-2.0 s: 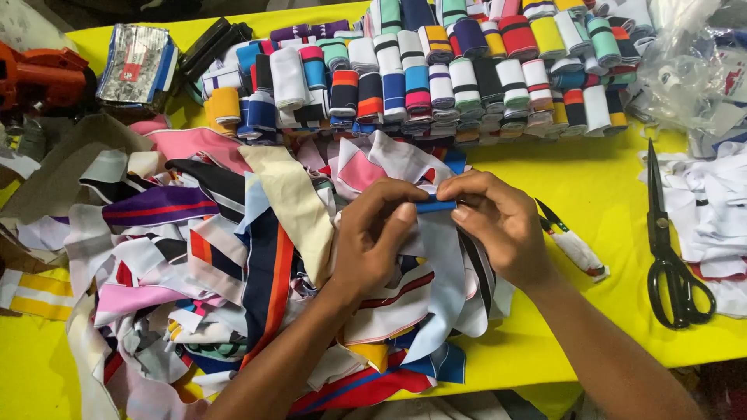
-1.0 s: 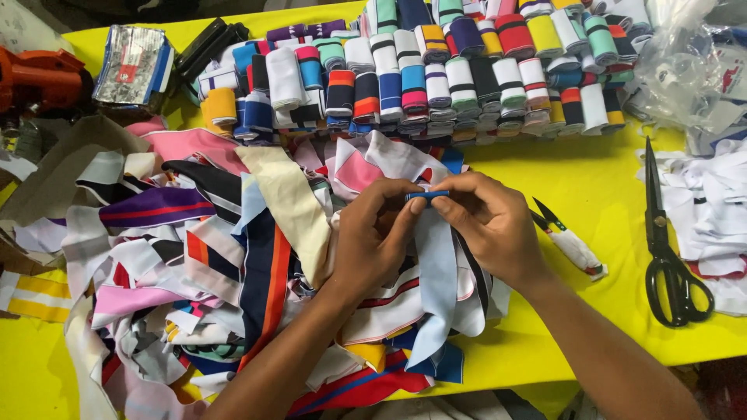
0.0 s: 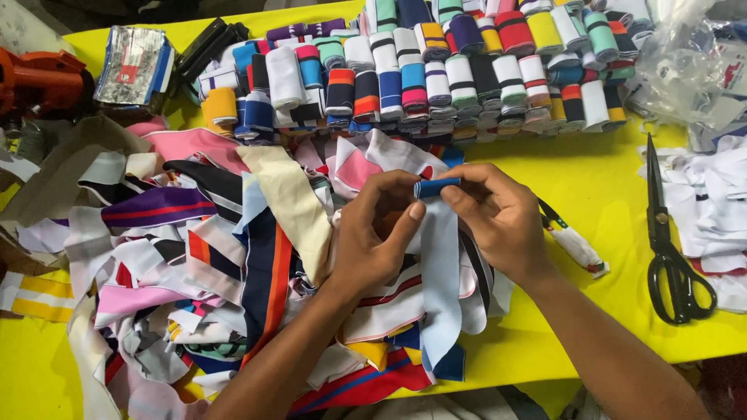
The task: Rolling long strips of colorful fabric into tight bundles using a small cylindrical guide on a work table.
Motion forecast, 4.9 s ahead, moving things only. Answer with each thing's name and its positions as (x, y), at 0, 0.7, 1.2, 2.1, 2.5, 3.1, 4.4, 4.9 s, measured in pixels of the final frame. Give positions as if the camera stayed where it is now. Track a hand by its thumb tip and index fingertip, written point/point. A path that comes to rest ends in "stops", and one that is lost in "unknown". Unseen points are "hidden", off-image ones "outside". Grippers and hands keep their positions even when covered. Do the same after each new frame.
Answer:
left hand: (420, 208)/(418, 178) (402, 195)/(422, 182) (421, 201)/(425, 181) (422, 198)/(425, 182) (423, 203)/(427, 185) (416, 202)/(425, 194) (422, 201)/(428, 184) (416, 200)/(425, 176)

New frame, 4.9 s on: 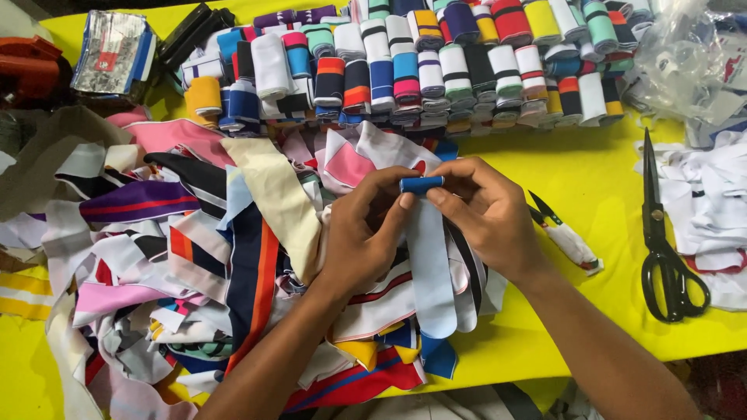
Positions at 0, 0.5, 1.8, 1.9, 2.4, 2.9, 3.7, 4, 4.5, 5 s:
left hand: (406, 196)/(416, 171) (407, 194)/(420, 174) (415, 201)/(418, 180) (410, 198)/(416, 181) (414, 200)/(420, 181) (407, 200)/(421, 185) (413, 199)/(415, 173) (410, 196)/(411, 175) (407, 198)/(411, 176) (395, 203)/(415, 188)

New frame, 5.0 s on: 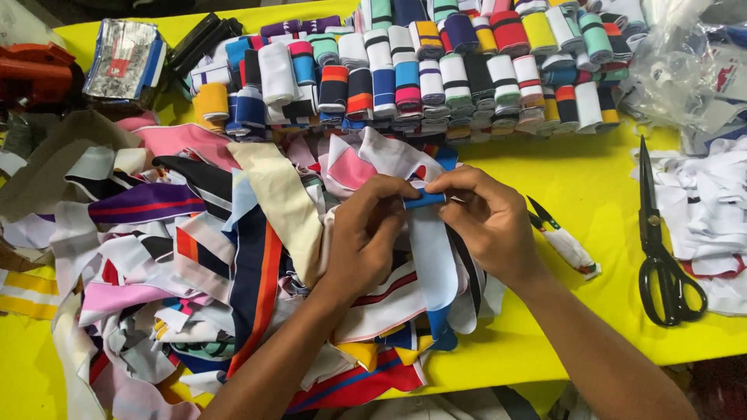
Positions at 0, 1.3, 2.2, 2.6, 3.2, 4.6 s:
left hand: (398, 206)/(418, 190) (417, 203)/(417, 186) (404, 198)/(417, 181) (405, 197)/(408, 169) (415, 202)/(416, 179) (409, 201)/(413, 170)

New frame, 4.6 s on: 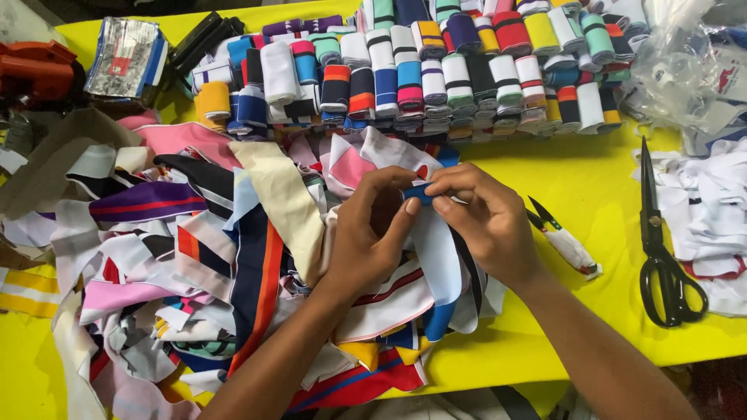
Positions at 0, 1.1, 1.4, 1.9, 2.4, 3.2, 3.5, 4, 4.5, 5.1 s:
left hand: (411, 200)/(414, 169) (411, 203)/(407, 181) (412, 202)/(409, 179) (410, 202)/(421, 183) (419, 200)/(423, 181) (415, 198)/(418, 176) (410, 200)/(417, 176) (417, 201)/(423, 184) (416, 200)/(416, 178) (415, 199)/(420, 176)
right hand: (442, 199)/(429, 188) (438, 202)/(424, 184) (439, 202)/(434, 178) (447, 201)/(438, 183) (436, 199)/(431, 174) (435, 204)/(434, 179) (437, 202)/(434, 179) (440, 201)/(434, 172) (436, 199)/(431, 179) (434, 196)/(427, 176)

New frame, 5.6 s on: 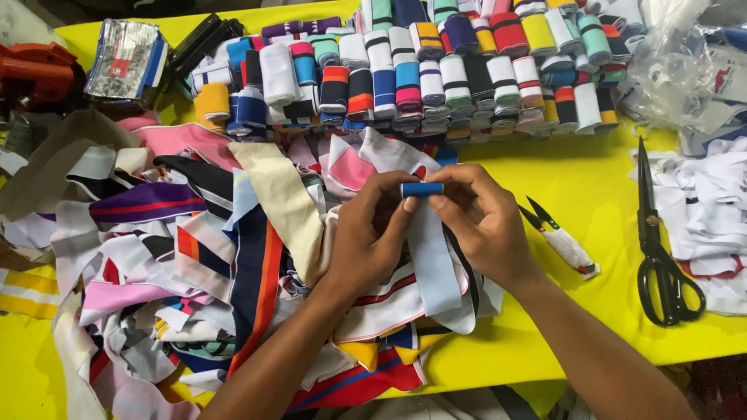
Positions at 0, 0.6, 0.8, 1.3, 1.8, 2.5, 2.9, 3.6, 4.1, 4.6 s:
left hand: (409, 200)/(416, 177) (405, 199)/(423, 187) (417, 202)/(417, 172) (414, 201)/(420, 182) (407, 199)/(415, 177) (408, 204)/(417, 183) (409, 199)/(412, 175) (416, 198)/(416, 183) (411, 199)/(412, 177) (388, 199)/(416, 178)

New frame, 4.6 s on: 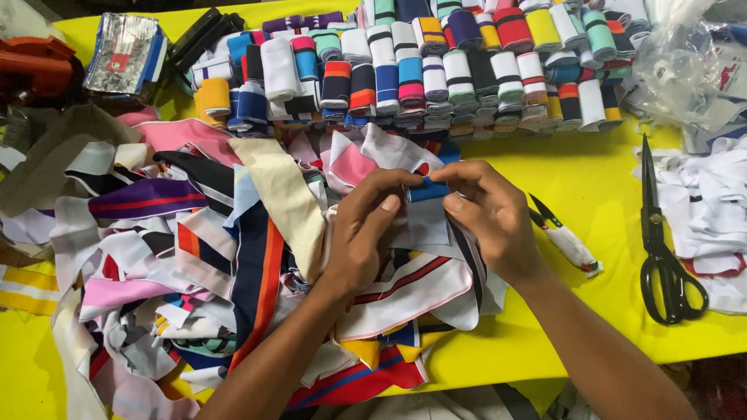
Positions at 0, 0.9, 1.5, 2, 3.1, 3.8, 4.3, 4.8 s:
left hand: (392, 195)/(419, 174) (416, 197)/(421, 181) stops
right hand: (450, 200)/(436, 174) (436, 199)/(430, 177) (437, 199)/(433, 175) (438, 199)/(433, 171) (438, 191)/(432, 178) (431, 200)/(430, 175) (437, 199)/(433, 175) (444, 193)/(434, 185)

